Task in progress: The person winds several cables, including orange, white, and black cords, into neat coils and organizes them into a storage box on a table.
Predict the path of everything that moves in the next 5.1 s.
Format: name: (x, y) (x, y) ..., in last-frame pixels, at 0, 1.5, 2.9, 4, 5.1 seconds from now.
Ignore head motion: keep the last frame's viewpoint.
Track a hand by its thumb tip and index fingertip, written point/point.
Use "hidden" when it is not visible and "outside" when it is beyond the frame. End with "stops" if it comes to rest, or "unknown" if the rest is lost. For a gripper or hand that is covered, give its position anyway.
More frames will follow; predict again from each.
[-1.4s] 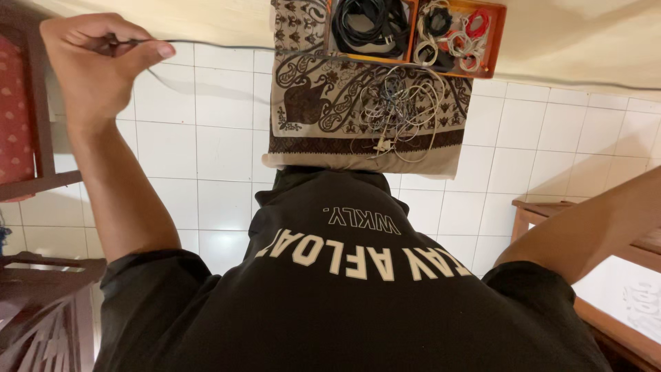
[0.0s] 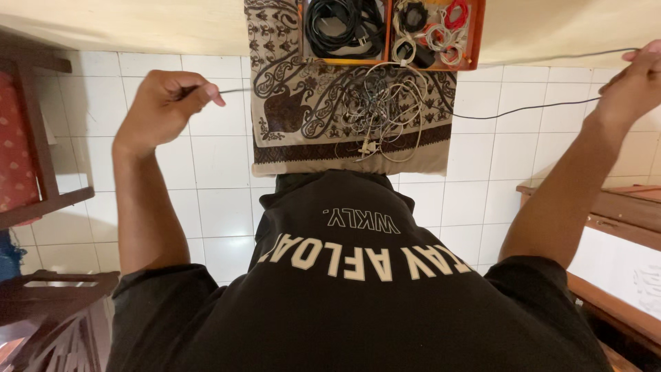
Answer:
black USB cable: (470, 117) (353, 97) (384, 140) (366, 121) (357, 95)
left hand: (215, 88)/(220, 103) (376, 99)/(400, 69) (377, 159)/(396, 166) (360, 141)/(381, 128) (375, 123)/(377, 65)
right hand: (652, 47)/(622, 64) (357, 130)/(359, 112) (398, 118)/(404, 113) (371, 138)/(377, 135) (374, 141)/(370, 133)

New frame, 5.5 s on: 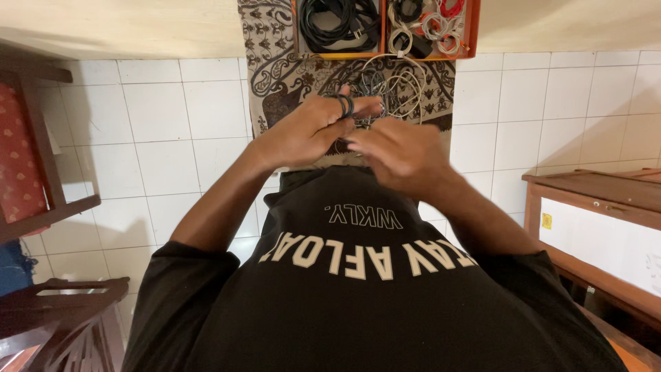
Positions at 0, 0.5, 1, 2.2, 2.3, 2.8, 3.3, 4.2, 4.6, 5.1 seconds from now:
black USB cable: (346, 106) (370, 140) (354, 103) (353, 110) (349, 86) (338, 88) (336, 134) (303, 116) (320, 163) (328, 99)
left hand: (357, 115)/(376, 104) (362, 156)/(398, 156) (350, 124)/(396, 89) (349, 150)/(383, 136) (354, 131)/(389, 96) (351, 115)/(355, 98) (329, 156)/(345, 165) (299, 140)/(332, 130) (301, 186)/(342, 188) (322, 167)/(347, 83)
right hand: (353, 147)/(354, 141) (394, 97)/(389, 100) (361, 130)/(355, 125) (366, 97)/(359, 98) (352, 102)/(343, 98) (342, 122)/(338, 112) (345, 126)/(349, 116) (312, 158)/(312, 152) (325, 130)/(328, 125) (319, 149)/(314, 140)

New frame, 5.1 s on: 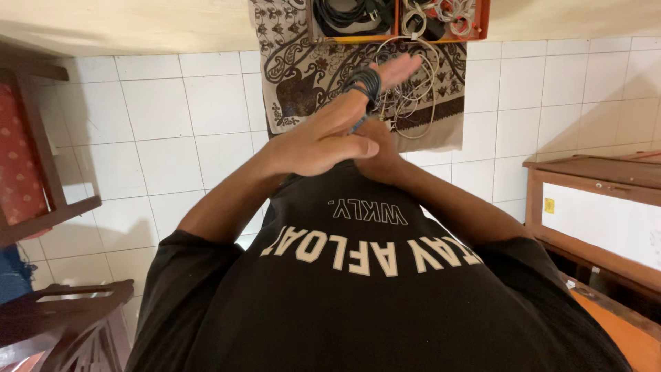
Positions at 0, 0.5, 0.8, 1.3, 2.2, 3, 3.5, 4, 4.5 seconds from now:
black USB cable: (366, 85) (355, 83) (346, 83) (346, 84) (366, 136) (357, 107) (368, 123) (413, 134) (481, 124)
left hand: (373, 150)/(399, 63) (364, 132)/(379, 71) (323, 94)/(380, 61) (348, 85)/(384, 72) (360, 154)/(363, 174) (353, 113)/(362, 137) (364, 138)/(363, 158) (425, 124)/(423, 161) (474, 125)/(462, 156)
right hand: (347, 138)/(342, 129) (366, 135)/(362, 130) (358, 140)/(350, 112) (363, 141)/(373, 136) (358, 120)/(352, 122) (374, 109)/(375, 104) (376, 130)/(371, 113) (425, 143)/(431, 124) (468, 139)/(478, 123)

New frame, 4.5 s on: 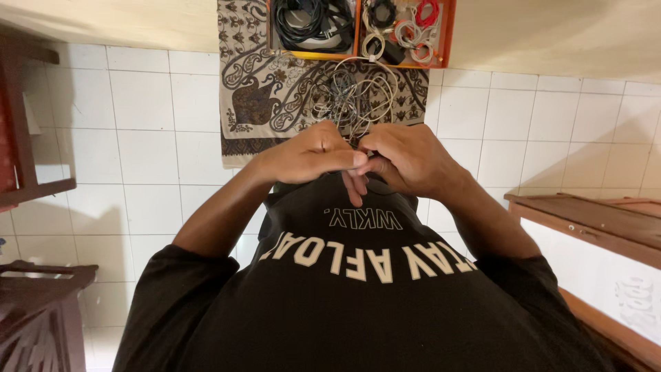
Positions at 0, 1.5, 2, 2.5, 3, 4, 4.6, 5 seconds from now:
black USB cable: (370, 156) (375, 157) (365, 174) (331, 159) (300, 132) (232, 95) (276, 144) (275, 122)
left hand: (358, 156)/(355, 184) (368, 166)/(370, 183) (371, 156)/(381, 187) (329, 171)/(337, 162) (299, 143)/(309, 142) (219, 89)/(232, 105) (249, 129)/(251, 150) (248, 112)/(253, 132)
right hand: (356, 169)/(366, 154) (370, 166)/(377, 159) (379, 173)/(385, 164) (345, 161)/(352, 152) (315, 127)/(318, 126) (383, 104)/(377, 126) (463, 68)/(473, 48) (357, 86)/(352, 76)

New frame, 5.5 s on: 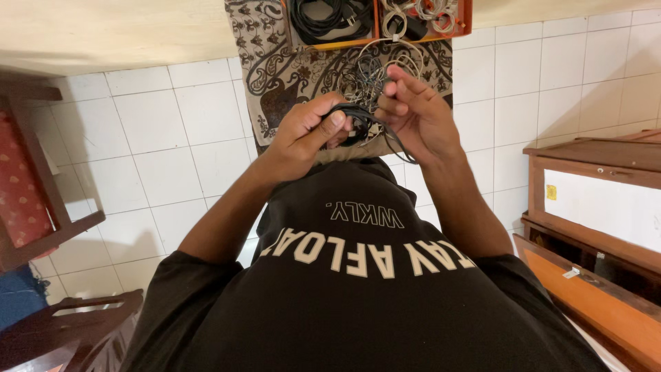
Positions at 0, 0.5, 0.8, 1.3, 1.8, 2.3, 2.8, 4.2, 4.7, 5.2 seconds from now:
black USB cable: (354, 116) (354, 120) (335, 95) (334, 86) (235, 32) (340, 77) (335, 82) (339, 84) (333, 116) (333, 105)
left hand: (342, 115)/(344, 132) (341, 116)/(345, 131) (318, 89)/(330, 104) (311, 83)/(324, 97) (195, 21)/(214, 39) (314, 67)/(329, 84) (314, 89)/(328, 97) (322, 79)/(332, 81) (318, 103)/(326, 114) (317, 95)/(330, 96)
right hand: (405, 85)/(394, 71) (366, 125)/(353, 121) (386, 117)/(383, 80) (347, 113)/(353, 107) (364, 162)/(370, 160) (368, 115)/(364, 63) (347, 116)/(341, 92) (383, 102)/(374, 85) (444, 67)/(443, 72) (428, 46)/(413, 60)

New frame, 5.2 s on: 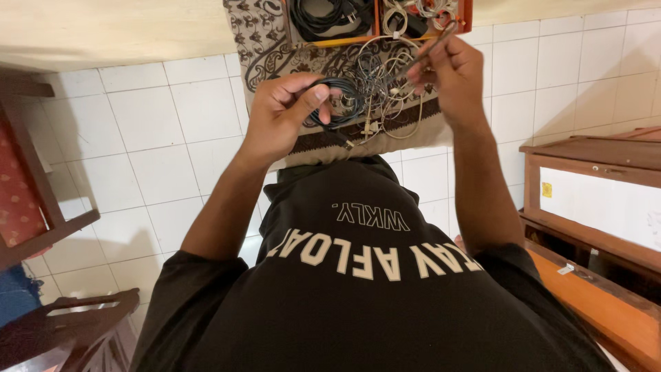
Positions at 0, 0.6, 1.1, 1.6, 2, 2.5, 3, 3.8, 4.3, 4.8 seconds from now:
black USB cable: (339, 100) (359, 107) (364, 107) (365, 95) (360, 85) (346, 84) (278, 45) (360, 87) (362, 83) (371, 112)
left hand: (324, 90)/(337, 91) (345, 96)/(355, 85) (355, 100)/(365, 92) (353, 90)/(360, 81) (348, 83)/(352, 71) (329, 77)/(335, 61) (257, 46)/(259, 24) (346, 87)/(349, 74) (342, 91)/(349, 83) (360, 116)/(360, 126)
right hand: (435, 41)/(419, 55) (406, 62)/(392, 76) (377, 95)/(368, 86) (357, 127)/(375, 61) (363, 111)/(362, 85) (394, 110)/(370, 105) (379, 147)/(366, 135) (361, 120)/(362, 119) (366, 107)/(361, 125) (372, 124)/(386, 123)

